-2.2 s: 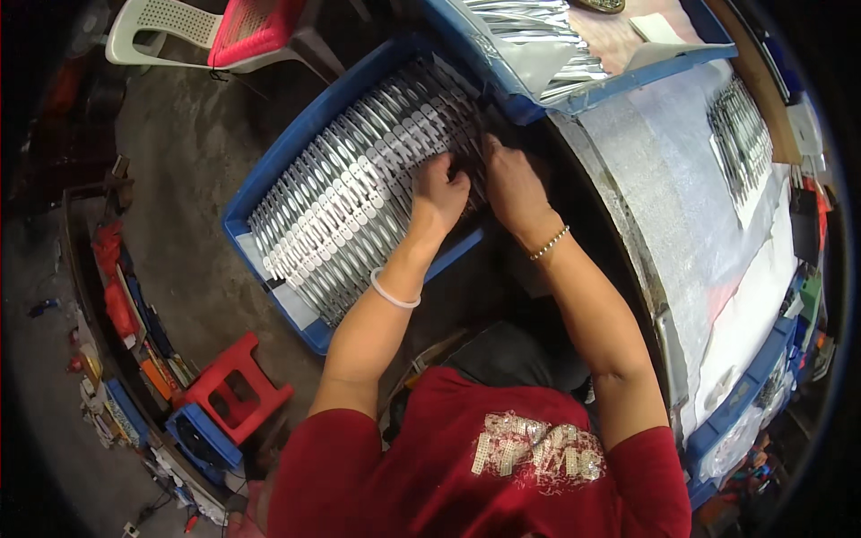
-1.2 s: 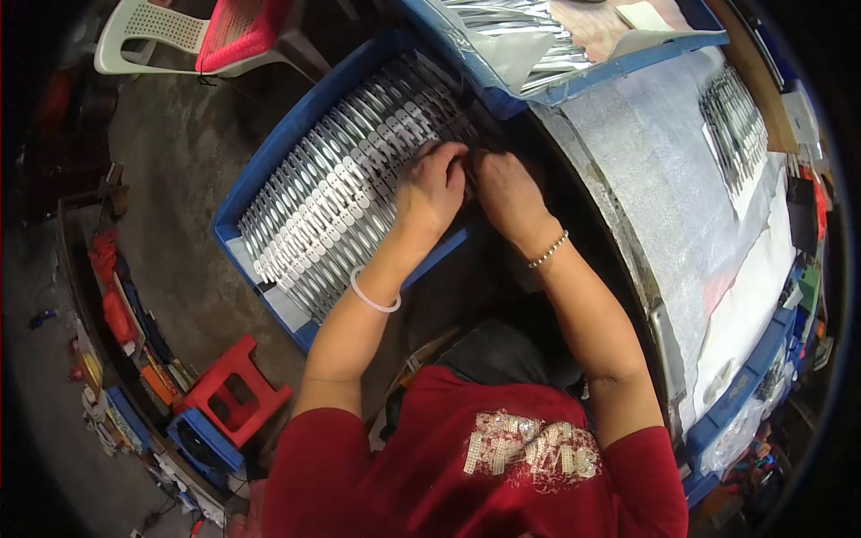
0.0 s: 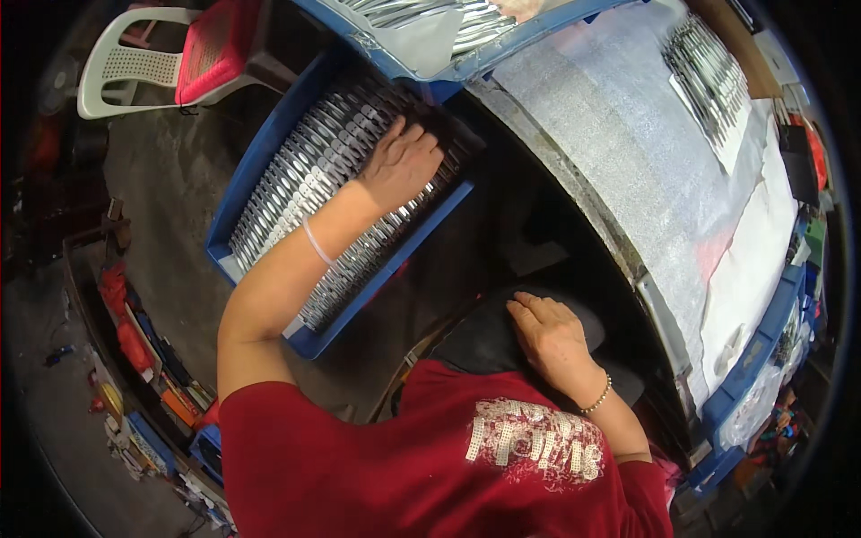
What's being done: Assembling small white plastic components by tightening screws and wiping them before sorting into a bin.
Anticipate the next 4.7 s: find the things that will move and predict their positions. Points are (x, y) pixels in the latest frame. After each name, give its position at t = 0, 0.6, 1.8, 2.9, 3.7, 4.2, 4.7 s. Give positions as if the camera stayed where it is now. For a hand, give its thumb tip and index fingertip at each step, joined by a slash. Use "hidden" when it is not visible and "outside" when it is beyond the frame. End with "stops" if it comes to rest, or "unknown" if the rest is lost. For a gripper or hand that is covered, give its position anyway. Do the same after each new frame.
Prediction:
metal drawing compass with white head: hidden hidden hidden hidden (694, 104) (591, 332) (569, 368)
small screwdriver: hidden hidden hidden (592, 352) (578, 349) (608, 371) (619, 354)
left hand: (430, 164)/(427, 164) (420, 151)/(421, 150) (432, 175)/(432, 175) (629, 278)/(647, 263) (700, 76)/(711, 79) (588, 346)/(592, 336) (570, 373)/(567, 386)
right hand: (522, 327)/(516, 306) (518, 326)/(507, 302) (515, 323)/(508, 302) (581, 353)/(592, 342) (570, 353)/(576, 349) (596, 377)/(601, 359) (621, 353)/(609, 343)

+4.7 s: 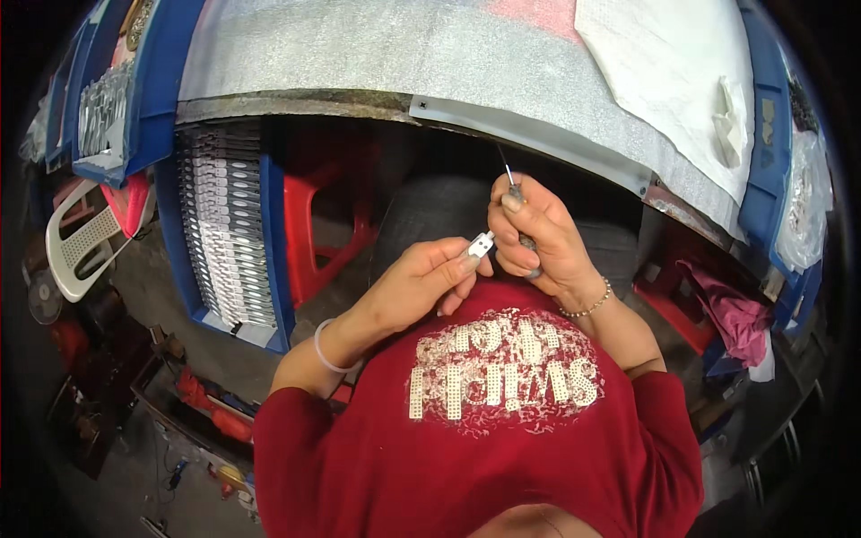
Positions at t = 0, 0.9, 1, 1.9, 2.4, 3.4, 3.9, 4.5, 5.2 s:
metal drawing compass with white head: (475, 252) (467, 219) (468, 219) (469, 217) (473, 214) (474, 204) (473, 208) (479, 210) (478, 202)
small screwdriver: (518, 204) (514, 233) (515, 233) (507, 229) (504, 221) (520, 225) (523, 230) (512, 221) (517, 219)
left hand: (476, 258)/(490, 274) (476, 227)/(491, 235) (476, 227)/(490, 235) (477, 225)/(467, 225) (479, 222)/(468, 222) (480, 213)/(482, 226) (479, 216)/(479, 225) (487, 214)/(479, 221) (484, 210)/(488, 225)
right hand: (518, 202)/(492, 198) (532, 261)/(520, 233) (532, 262)/(520, 233) (517, 249)/(504, 222) (517, 232)/(499, 208) (536, 265)/(527, 226) (534, 255)/(524, 222) (528, 253)/(507, 221) (539, 259)/(523, 221)

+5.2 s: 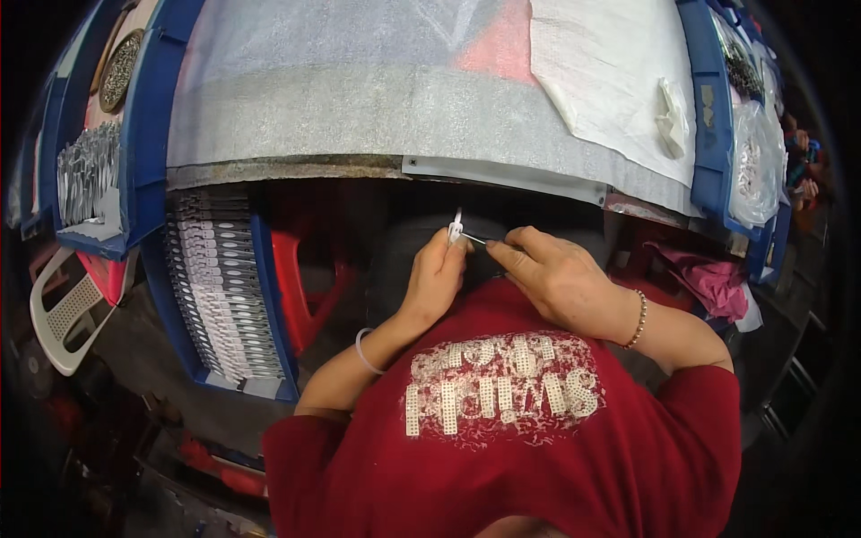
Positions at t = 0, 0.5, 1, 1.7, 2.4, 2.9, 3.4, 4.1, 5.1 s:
metal drawing compass with white head: (455, 234) (460, 236) (459, 235) (459, 232) (456, 231) (457, 230) (460, 231) (450, 231) (473, 262)
small screwdriver: (494, 246) (491, 243) (492, 244) (488, 237) (497, 243) (504, 240) (503, 244) (502, 241) (532, 267)
left hand: (462, 241)/(467, 254) (466, 240)/(463, 245) (465, 242)/(459, 247) (466, 240)/(457, 244) (464, 239)/(469, 252) (463, 232)/(457, 238) (466, 235)/(461, 239) (457, 238)/(469, 250) (469, 270)/(467, 259)
right hand: (519, 277)/(499, 247) (509, 266)/(492, 243) (509, 267)/(482, 241) (499, 265)/(478, 237) (518, 273)/(504, 243) (494, 256)/(484, 228) (507, 259)/(481, 231) (512, 256)/(498, 235) (459, 292)/(469, 302)

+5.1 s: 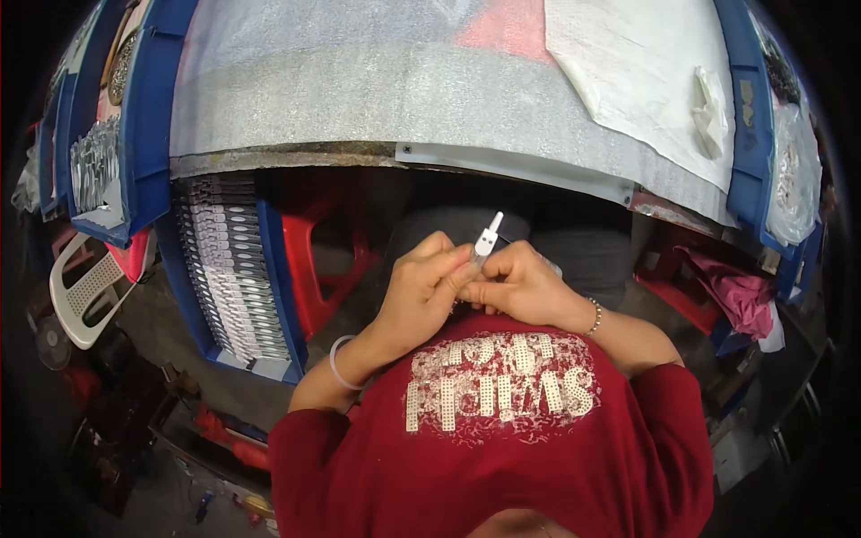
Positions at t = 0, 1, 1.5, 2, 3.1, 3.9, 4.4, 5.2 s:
metal drawing compass with white head: (479, 257) (475, 266) (445, 254) (467, 246) (474, 240) (476, 238) (471, 230) (471, 227)
small screwdriver: (550, 268) (550, 268) (540, 262) (537, 266) (518, 252) (516, 252) (503, 246) (500, 240)
left hand: (472, 266)/(472, 253) (466, 280)/(471, 270) (437, 267)/(462, 257) (474, 255)/(487, 262) (479, 248)/(483, 255) (483, 246)/(483, 253) (478, 239)/(473, 244) (477, 236)/(472, 240)
right hand: (462, 289)/(473, 300) (459, 303)/(465, 311) (504, 269)/(512, 260) (541, 291)/(531, 250) (541, 276)/(524, 249) (532, 277)/(517, 247) (520, 278)/(493, 240) (515, 263)/(489, 233)

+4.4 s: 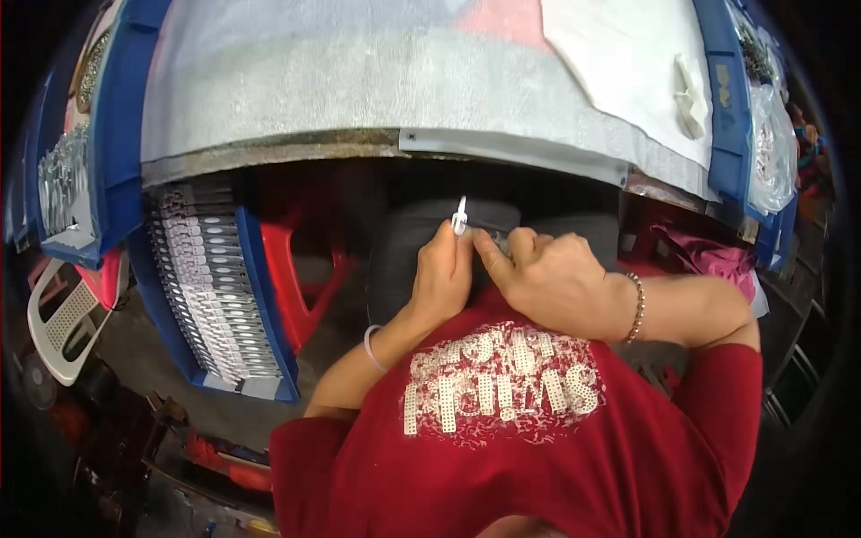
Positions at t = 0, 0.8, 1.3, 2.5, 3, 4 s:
metal drawing compass with white head: (459, 225) (458, 222) (450, 221) (453, 225) (456, 222) (501, 240)
small screwdriver: (495, 238) (492, 232) (499, 242) (489, 234) (492, 230) (517, 248)
small crumpled white cloth: (687, 97) (687, 97) (687, 97) (687, 97) (687, 97) (679, 78)
left hand: (466, 234)/(461, 240) (464, 231)/(460, 235) (460, 231)/(466, 245) (461, 232)/(461, 238) (461, 229)/(462, 234) (492, 252)/(509, 250)
right hand: (516, 269)/(486, 233) (509, 254)/(480, 226) (520, 278)/(504, 232) (510, 258)/(485, 229) (510, 255)/(477, 223) (685, 91)/(688, 63)

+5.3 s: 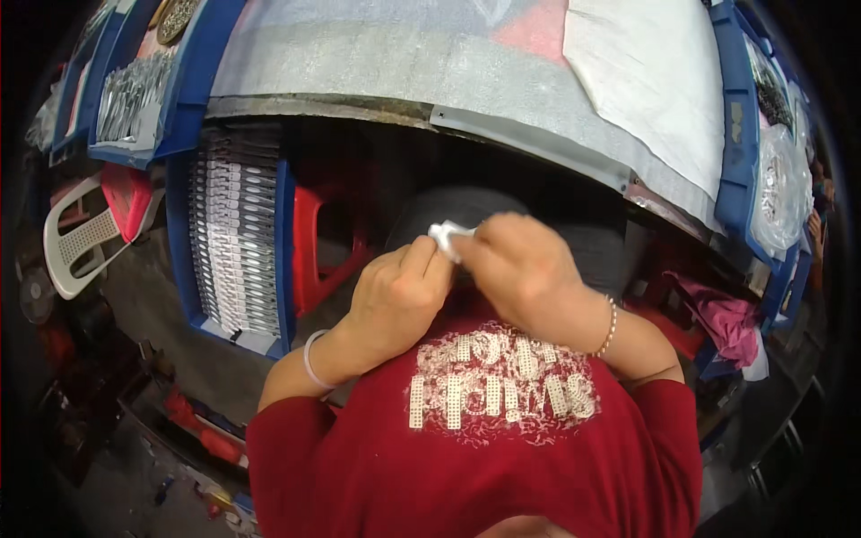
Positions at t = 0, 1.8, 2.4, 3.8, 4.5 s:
metal drawing compass with white head: (443, 242) (363, 231) (259, 202) (268, 158) hidden
small screwdriver: (527, 250) (527, 250) (527, 250) (530, 246) (514, 223)
small crumpled white cloth: (452, 238) (661, 141) (682, 140) stops
left hand: (445, 265)/(443, 252) (363, 256)/(364, 236) (254, 198)/(265, 186) (257, 146)/(264, 147) (345, 123)/(344, 101)
right hand: (493, 242)/(475, 221) (633, 155)/(624, 128) (671, 150)/(669, 108) (523, 254)/(519, 217) (501, 225)/(502, 212)

